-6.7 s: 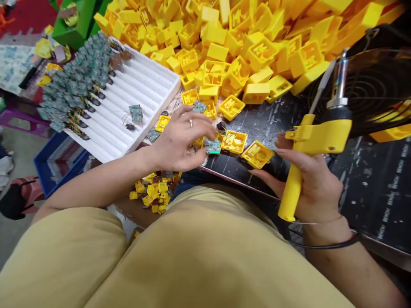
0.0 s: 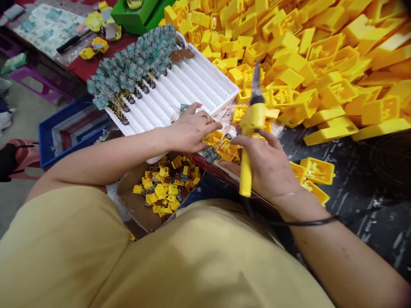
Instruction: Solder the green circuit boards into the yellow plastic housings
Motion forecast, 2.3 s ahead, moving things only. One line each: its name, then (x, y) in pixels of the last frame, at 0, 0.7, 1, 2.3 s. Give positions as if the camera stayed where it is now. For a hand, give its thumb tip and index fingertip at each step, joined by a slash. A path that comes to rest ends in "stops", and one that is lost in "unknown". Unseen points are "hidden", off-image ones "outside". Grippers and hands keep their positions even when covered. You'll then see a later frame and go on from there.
yellow soldering gun: (252, 124) (269, 151) (276, 162) (264, 167)
left hand: (205, 144)/(218, 127) (211, 146)/(223, 129) (215, 146)/(228, 134) (214, 142)/(213, 144)

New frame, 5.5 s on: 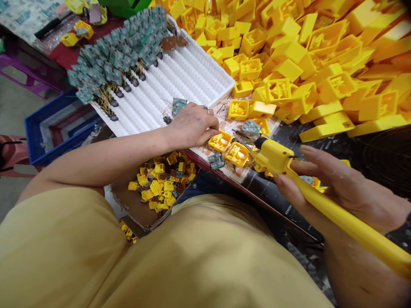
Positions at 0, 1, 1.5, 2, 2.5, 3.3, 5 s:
yellow soldering gun: (277, 160) (253, 164) (335, 167) outside (394, 144) outside hidden
green circuit board with wires: (307, 180) (307, 180) (307, 180) (307, 180) (321, 181) (318, 189) (318, 189)
yellow plastic housing: (336, 166) (336, 166) (336, 166) (336, 166) (343, 166) (359, 183) (359, 183)
left hand: (216, 131)/(214, 133) (208, 137)/(209, 139) (208, 136)/(209, 139) (231, 125)/(230, 126) (296, 181)/(305, 166) (315, 171)/(307, 171) (321, 178)/(310, 179)
right hand: (279, 174)/(296, 146) (255, 178)/(266, 175) unknown

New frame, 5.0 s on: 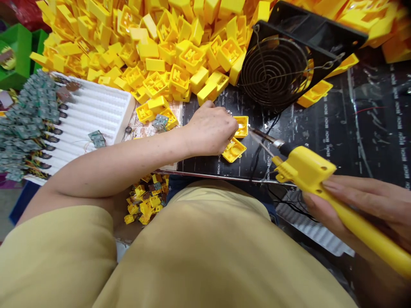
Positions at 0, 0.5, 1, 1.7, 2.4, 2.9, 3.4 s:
yellow soldering gun: hidden hidden (238, 109) (236, 86) (252, 102) (266, 127) (281, 155)
green circuit board with wires: (161, 122) (161, 122) (162, 122) (164, 121) (185, 133) hidden hidden
yellow plastic housing: (240, 127) (240, 127) (228, 132) (225, 116) (224, 131) (228, 130) (228, 130)
left hand: (224, 136)/(222, 140) (227, 139)/(224, 142) (184, 119)/(192, 123) (176, 112)/(179, 114) (203, 127)/(207, 130) (211, 128)/(215, 131) (214, 130)/(215, 132)

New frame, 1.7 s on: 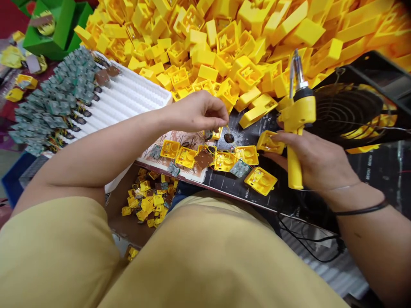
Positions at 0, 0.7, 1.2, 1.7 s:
yellow soldering gun: (297, 117) (314, 139) (325, 170) (337, 204)
green circuit board with wires: (208, 133) (227, 150) hidden hidden
yellow plastic housing: (270, 142) (266, 156) stops
left hand: (223, 126)/(223, 128) (247, 148)/(247, 151) (249, 149)/(250, 152) (251, 151)/(250, 153)
right hand: (265, 153)/(269, 139) (271, 166)/(279, 154) unknown

